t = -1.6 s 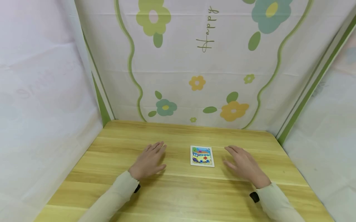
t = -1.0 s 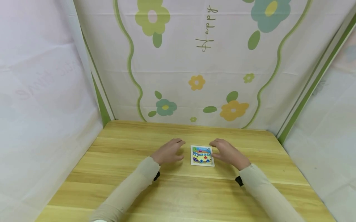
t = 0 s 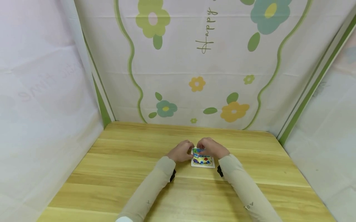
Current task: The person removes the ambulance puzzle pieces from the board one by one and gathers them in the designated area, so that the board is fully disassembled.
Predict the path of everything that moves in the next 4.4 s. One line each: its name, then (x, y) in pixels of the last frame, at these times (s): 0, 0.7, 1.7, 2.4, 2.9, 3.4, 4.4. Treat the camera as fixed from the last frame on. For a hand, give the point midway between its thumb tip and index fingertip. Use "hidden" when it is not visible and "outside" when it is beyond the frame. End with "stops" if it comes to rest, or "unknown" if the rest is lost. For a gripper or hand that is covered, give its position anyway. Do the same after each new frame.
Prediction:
green tree puzzle piece: (196, 151) (196, 151) (196, 150) (196, 150) (196, 150) (196, 150) (208, 145)
right hand: (198, 153) (198, 153) (198, 154) (201, 152) (201, 152) (198, 153) (211, 143)

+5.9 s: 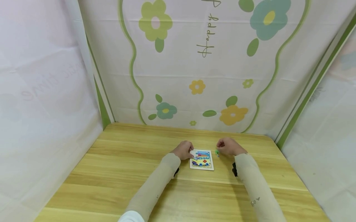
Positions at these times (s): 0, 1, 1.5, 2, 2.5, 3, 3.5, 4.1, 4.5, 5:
blue puzzle piece with red siren: (201, 154) (201, 154) (201, 154) (201, 154) (201, 153) (201, 153) (201, 153) (200, 153) (201, 152) (208, 149)
right hand: (219, 150) (204, 156) (203, 156) (204, 156) (205, 156) (205, 156) (205, 155) (204, 153) (204, 151) (211, 148)

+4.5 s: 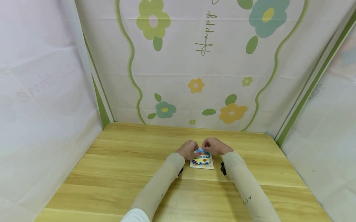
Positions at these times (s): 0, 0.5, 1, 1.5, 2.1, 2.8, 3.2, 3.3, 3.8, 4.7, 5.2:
blue puzzle piece with red siren: (200, 151) (208, 148) (226, 148) (229, 152) stops
right hand: (204, 150) (211, 147) (229, 147) (232, 151) (231, 152) (220, 150) (210, 154) stops

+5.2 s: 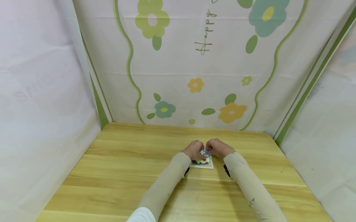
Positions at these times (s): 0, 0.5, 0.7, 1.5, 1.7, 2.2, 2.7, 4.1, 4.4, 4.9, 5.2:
blue sky corner puzzle piece: (206, 152) (207, 152) (207, 152) (206, 152) (207, 151) (219, 149) (239, 148) (238, 153) stops
left hand: (205, 155) (205, 156) (205, 156) (205, 156) (205, 156) (206, 156) (205, 155) (205, 155) (206, 155) (202, 153) (195, 154)
right hand: (208, 154) (208, 154) (209, 153) (208, 149) (209, 149) (222, 147) (242, 147) (240, 152) (239, 150) (220, 148) (206, 151)

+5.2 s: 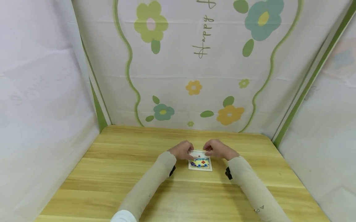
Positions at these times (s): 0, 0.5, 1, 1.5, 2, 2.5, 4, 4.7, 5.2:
ambulance windshield puzzle piece: (195, 159) (195, 159) (193, 159) (193, 158) (193, 158) (193, 158) (204, 152) (218, 159) (218, 161)
right hand: (205, 153) (196, 160) (197, 163) (196, 163) (196, 162) (196, 159) (207, 152) (221, 157) (221, 160)

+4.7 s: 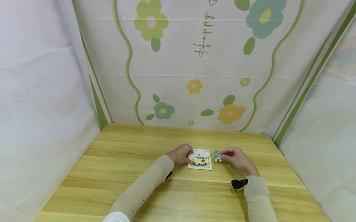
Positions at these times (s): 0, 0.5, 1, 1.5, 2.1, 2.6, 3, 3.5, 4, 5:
ambulance side window puzzle piece: (199, 158) (199, 158) (199, 158) (199, 158) (199, 158) (199, 158) (199, 158) (200, 158) (199, 158) (206, 155)
right hand: (221, 157) (221, 159) (222, 160) (221, 159) (206, 156) (201, 158) (201, 158) (202, 158) (202, 157) (208, 153)

